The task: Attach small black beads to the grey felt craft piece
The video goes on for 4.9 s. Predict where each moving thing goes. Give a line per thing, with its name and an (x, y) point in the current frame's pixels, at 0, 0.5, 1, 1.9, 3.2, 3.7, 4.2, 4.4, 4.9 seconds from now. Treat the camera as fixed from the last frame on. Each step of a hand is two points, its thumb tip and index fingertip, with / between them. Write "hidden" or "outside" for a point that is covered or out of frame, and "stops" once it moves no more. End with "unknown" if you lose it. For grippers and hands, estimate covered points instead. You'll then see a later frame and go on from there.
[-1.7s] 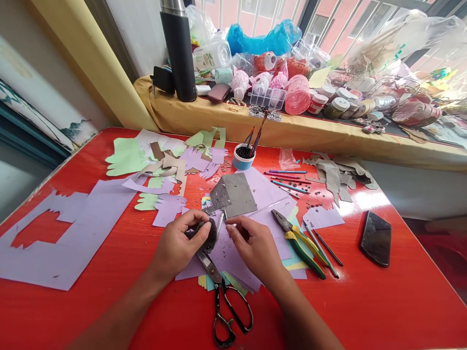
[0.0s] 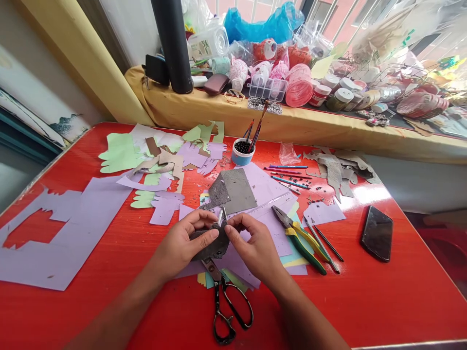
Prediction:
dark grey felt craft piece: (214, 244) (213, 241) (214, 244) (212, 247) (209, 259) (207, 265) (210, 255) (210, 247) (212, 253)
left hand: (219, 228)/(217, 221) (217, 224)/(213, 226) (218, 228)/(217, 231) (219, 236)/(218, 237) (217, 248)/(211, 249) (218, 249)/(213, 254) (217, 237)/(213, 244) (214, 228)/(209, 235) (218, 232)/(213, 240)
right hand: (228, 226)/(227, 232) (228, 227)/(227, 232) (225, 231)/(222, 234) (224, 236)/(223, 240) (218, 243)/(218, 249) (220, 251)/(219, 254) (217, 236)/(221, 243) (215, 237)/(218, 240) (220, 240)/(224, 247)

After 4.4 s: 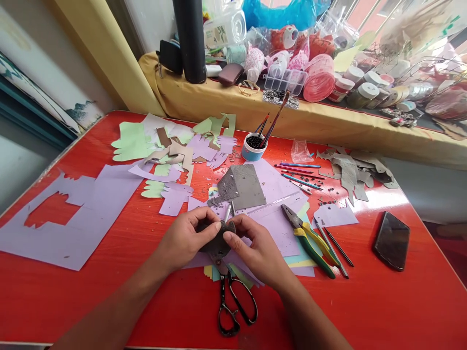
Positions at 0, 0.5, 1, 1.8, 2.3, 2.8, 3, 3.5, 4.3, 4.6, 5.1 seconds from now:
left hand: (223, 223)/(217, 230) (228, 228)/(221, 235) (224, 227)/(219, 233) (225, 224)/(219, 231) (223, 223)/(216, 229) (223, 224)/(220, 228) (223, 224)/(223, 229) (228, 227)/(229, 232) (229, 228)/(227, 233) stops
right hand: (224, 233)/(227, 235) (229, 235)/(232, 243) (227, 236)/(229, 242) (228, 231)/(231, 236) (233, 224)/(231, 229) (233, 230)/(229, 234) (231, 232)/(228, 236) (235, 232)/(233, 236) (233, 231)/(227, 231) (233, 232)/(229, 237) (235, 232)/(231, 237)

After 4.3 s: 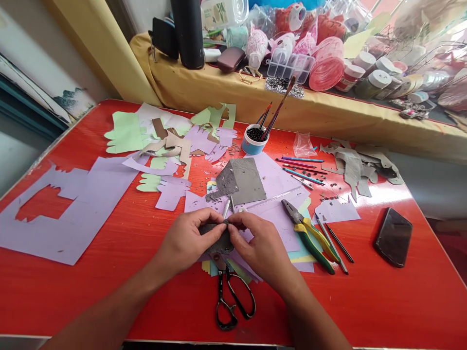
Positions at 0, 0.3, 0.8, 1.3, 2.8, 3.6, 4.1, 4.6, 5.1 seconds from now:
right hand: (232, 227)/(226, 227) (232, 229)/(227, 233) (234, 228)/(229, 233) (234, 228)/(231, 231) (230, 227)/(231, 235) (230, 227)/(229, 230) stops

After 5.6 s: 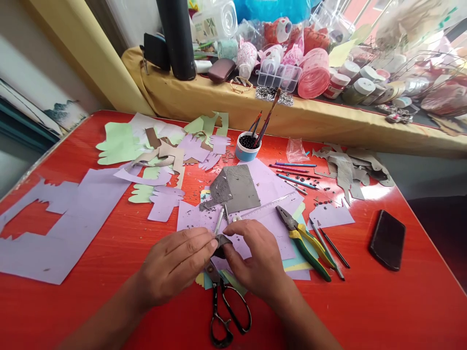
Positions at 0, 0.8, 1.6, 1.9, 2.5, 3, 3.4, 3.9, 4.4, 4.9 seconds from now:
dark grey felt craft piece: (220, 246) (215, 247) (214, 248) (215, 248) (216, 248) (217, 249) (216, 247) (217, 248) (216, 255) (218, 252)
left hand: (205, 249)/(216, 247) (210, 234)/(216, 232) (214, 236)/(220, 234) (216, 237)/(222, 236) (215, 235)/(219, 234) (217, 239)/(222, 239) (218, 231)/(217, 231) (222, 235)/(221, 235) (223, 238)/(218, 243) (222, 243)/(218, 243)

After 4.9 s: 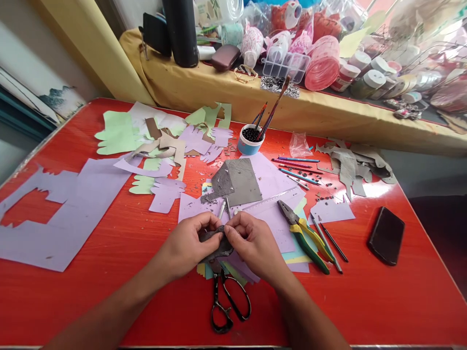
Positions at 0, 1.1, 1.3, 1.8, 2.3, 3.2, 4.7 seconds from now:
left hand: (224, 235)/(220, 236) (227, 230)/(222, 230) (227, 230)/(224, 231) (223, 228)/(224, 235) (224, 228)/(224, 239) (220, 231)/(216, 239) (222, 222)/(220, 227)

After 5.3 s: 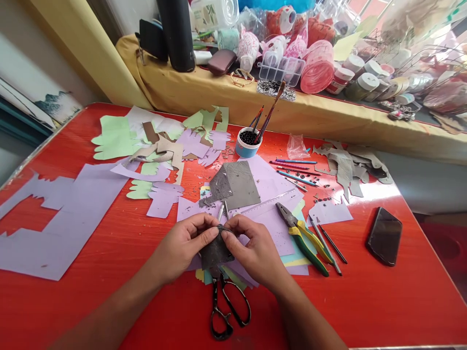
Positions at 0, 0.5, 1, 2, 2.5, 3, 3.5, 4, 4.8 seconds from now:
dark grey felt craft piece: (215, 251) (214, 255) (216, 257) (219, 254) (216, 254) (218, 249) (225, 242) (228, 248) (229, 251)
left hand: (221, 227)/(220, 233) (217, 235)/(217, 241) (216, 238)/(215, 246) (220, 236)/(219, 242) (214, 236)/(215, 244) (218, 230)/(216, 238) (223, 230)/(217, 237) (219, 234)/(218, 242) (219, 235)/(218, 243)
right hand: (226, 234)/(226, 240) (224, 241)/(221, 246) (226, 241)/(223, 245) (230, 240)/(229, 241) (225, 240)/(218, 240) (226, 234)/(221, 234) (228, 235)/(224, 235) (231, 242)/(225, 241) (228, 241)/(225, 241)

